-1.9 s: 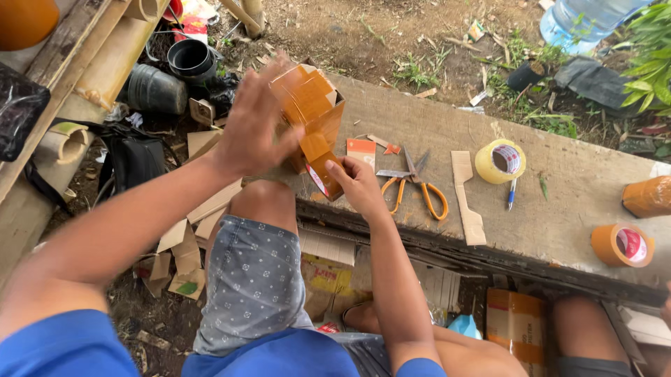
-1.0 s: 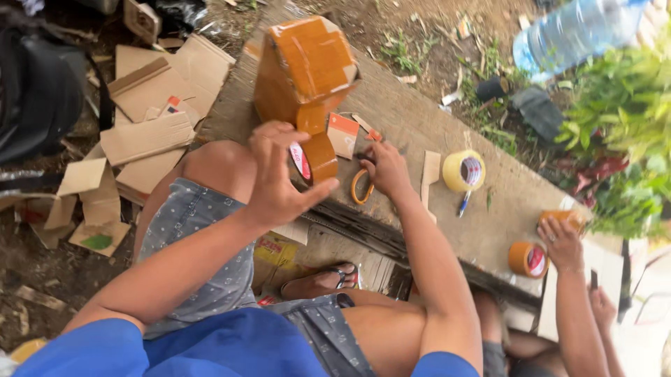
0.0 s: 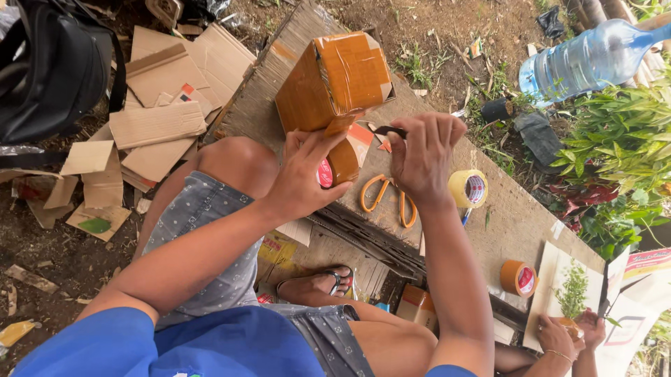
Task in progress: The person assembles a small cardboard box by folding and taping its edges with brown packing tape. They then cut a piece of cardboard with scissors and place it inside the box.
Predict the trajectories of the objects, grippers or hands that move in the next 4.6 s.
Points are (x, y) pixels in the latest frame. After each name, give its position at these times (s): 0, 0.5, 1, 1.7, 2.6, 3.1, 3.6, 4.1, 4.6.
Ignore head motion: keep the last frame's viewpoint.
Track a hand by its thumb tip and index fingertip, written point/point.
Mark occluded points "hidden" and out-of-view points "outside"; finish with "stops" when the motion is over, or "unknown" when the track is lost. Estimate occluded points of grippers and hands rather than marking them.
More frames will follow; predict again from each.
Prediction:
cardboard box wrapped in brown tape: (334, 82) (338, 80) (331, 83) (334, 87) (340, 98) (340, 98) (326, 114) (310, 104) (334, 93)
brown packing tape roll: (338, 165) (338, 164) (329, 209) (325, 210) (327, 216) (325, 221) (329, 225) (325, 230) (326, 236)
small dark cutter blade: (388, 131) (373, 110) hidden hidden hidden hidden (389, 187) stops
left hand: (347, 187)/(343, 131) (346, 187)/(345, 132) (334, 225)/(341, 176) (333, 225)/(338, 176) (331, 233)/(345, 181) (330, 239)/(346, 187) (332, 247)/(351, 192) (329, 251)/(352, 194) (325, 258)/(355, 202)
right hand: (376, 135)/(391, 120) (343, 122)/(367, 72) (333, 120)/(366, 70) (324, 129)/(371, 77) (372, 190)/(388, 160) (333, 90)/(416, 16) (372, 136)/(336, 53) (298, 138)/(335, 31) (370, 136)/(356, 37)

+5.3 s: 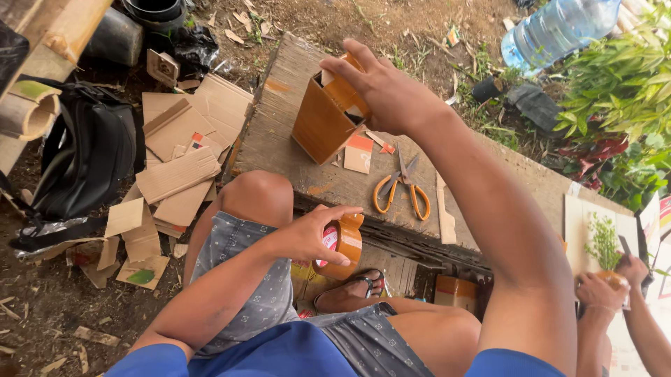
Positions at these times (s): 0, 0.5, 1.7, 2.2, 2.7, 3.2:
cardboard box wrapped in brown tape: (329, 113) (320, 104) (325, 96) stops
brown packing tape roll: (339, 247) (339, 250) (354, 212) (340, 228) (339, 225) (335, 206)
left hand: (342, 268)/(358, 212) (344, 265)/(358, 208) (341, 189)/(339, 161) (340, 198)/(343, 185) (338, 199)/(341, 185) (335, 182)/(337, 173)
right hand: (376, 122)/(326, 62) (369, 118)/(332, 48) (347, 252)/(367, 196) (334, 136)/(348, 107) (346, 114)/(350, 114) (395, 267)/(382, 222)

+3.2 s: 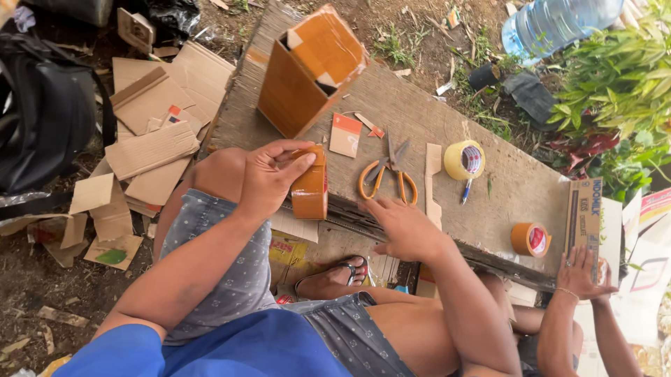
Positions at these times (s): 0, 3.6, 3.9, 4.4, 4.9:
brown packing tape roll: (309, 185) (379, 119) (375, 122) (387, 137) (383, 147)
left hand: (310, 159)/(312, 150) outside outside (266, 16)/(257, 27) (256, 27)/(263, 4)
right hand: (371, 251)/(360, 204) (377, 100)/(368, 116) (375, 107)/(365, 118) (377, 115)/(368, 126) (367, 124)/(357, 132)

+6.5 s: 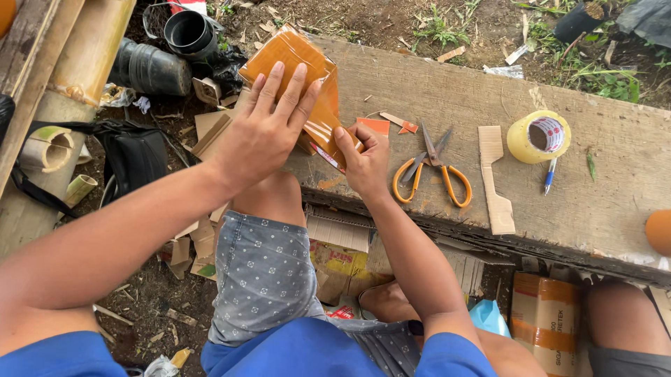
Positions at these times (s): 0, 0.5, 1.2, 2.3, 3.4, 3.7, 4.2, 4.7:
cardboard box wrapped in brown tape: (297, 84) (295, 84) (299, 101) stops
brown packing tape roll: (333, 148) (332, 162) (329, 157) (328, 169) stops
small dark cutter blade: (413, 168) (413, 168) (413, 168) hidden hidden (443, 176) (443, 170) hidden
left hand: (293, 121)/(312, 79) (293, 122)/(308, 90) (283, 70)/(267, 35) (319, 124)/(294, 40) (319, 231)/(290, 214) outside outside (348, 238)/(354, 227)
right hand: (339, 128)/(339, 144) (337, 132)/(331, 144) (339, 133)/(332, 143) (394, 112)/(384, 121) (435, 181)/(446, 174) (448, 188)/(458, 187) (456, 179)/(465, 179) (475, 162)/(481, 159)

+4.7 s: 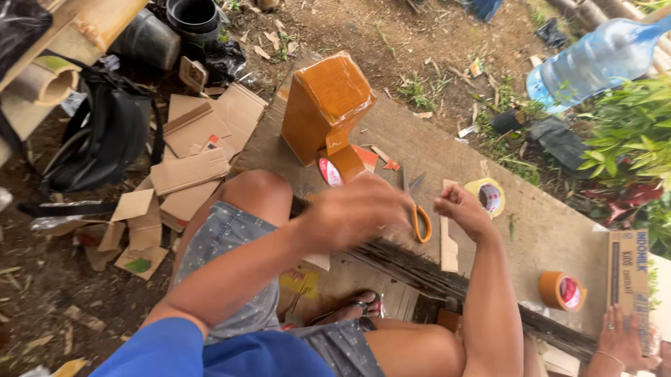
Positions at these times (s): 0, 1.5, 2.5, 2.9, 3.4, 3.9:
brown packing tape roll: (342, 169) (337, 173) (339, 216) (342, 216) (346, 216) (350, 208)
left hand: (389, 224)/(402, 215) (350, 192)/(333, 142) (347, 232)/(341, 189) (347, 232)/(342, 188) (351, 232)/(345, 190) (360, 226)/(343, 152)
right hand: (435, 200)/(438, 199) (359, 155)/(375, 116) (322, 140)/(336, 87) (326, 128)/(337, 89) (304, 138)/(336, 86) (376, 119)/(401, 93)

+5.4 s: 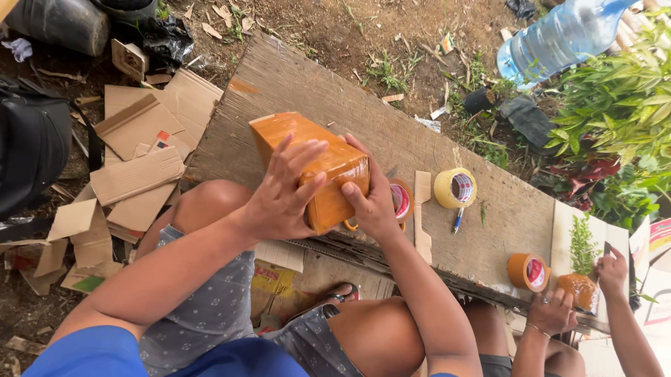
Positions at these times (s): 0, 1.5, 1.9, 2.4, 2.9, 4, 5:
cardboard box wrapped in brown tape: (312, 168) (267, 110) (264, 115) (279, 123) (297, 119) (282, 127) (282, 127)
brown packing tape roll: (395, 201) (395, 201) (381, 197) (398, 182) (410, 156) (384, 193) (360, 223)
left hand: (339, 222)/(324, 174) (296, 141)/(223, 83) (298, 149)/(232, 107) (308, 153)/(251, 113) (323, 148)/(277, 86) (355, 217)/(359, 148) (304, 78)/(298, 80)
right hand: (348, 180)/(352, 136) (402, 148)/(411, 131) (372, 225)/(383, 210) (399, 202)/(407, 184) (397, 171)/(407, 149) (358, 230)/(373, 206) (340, 235)/(356, 205)

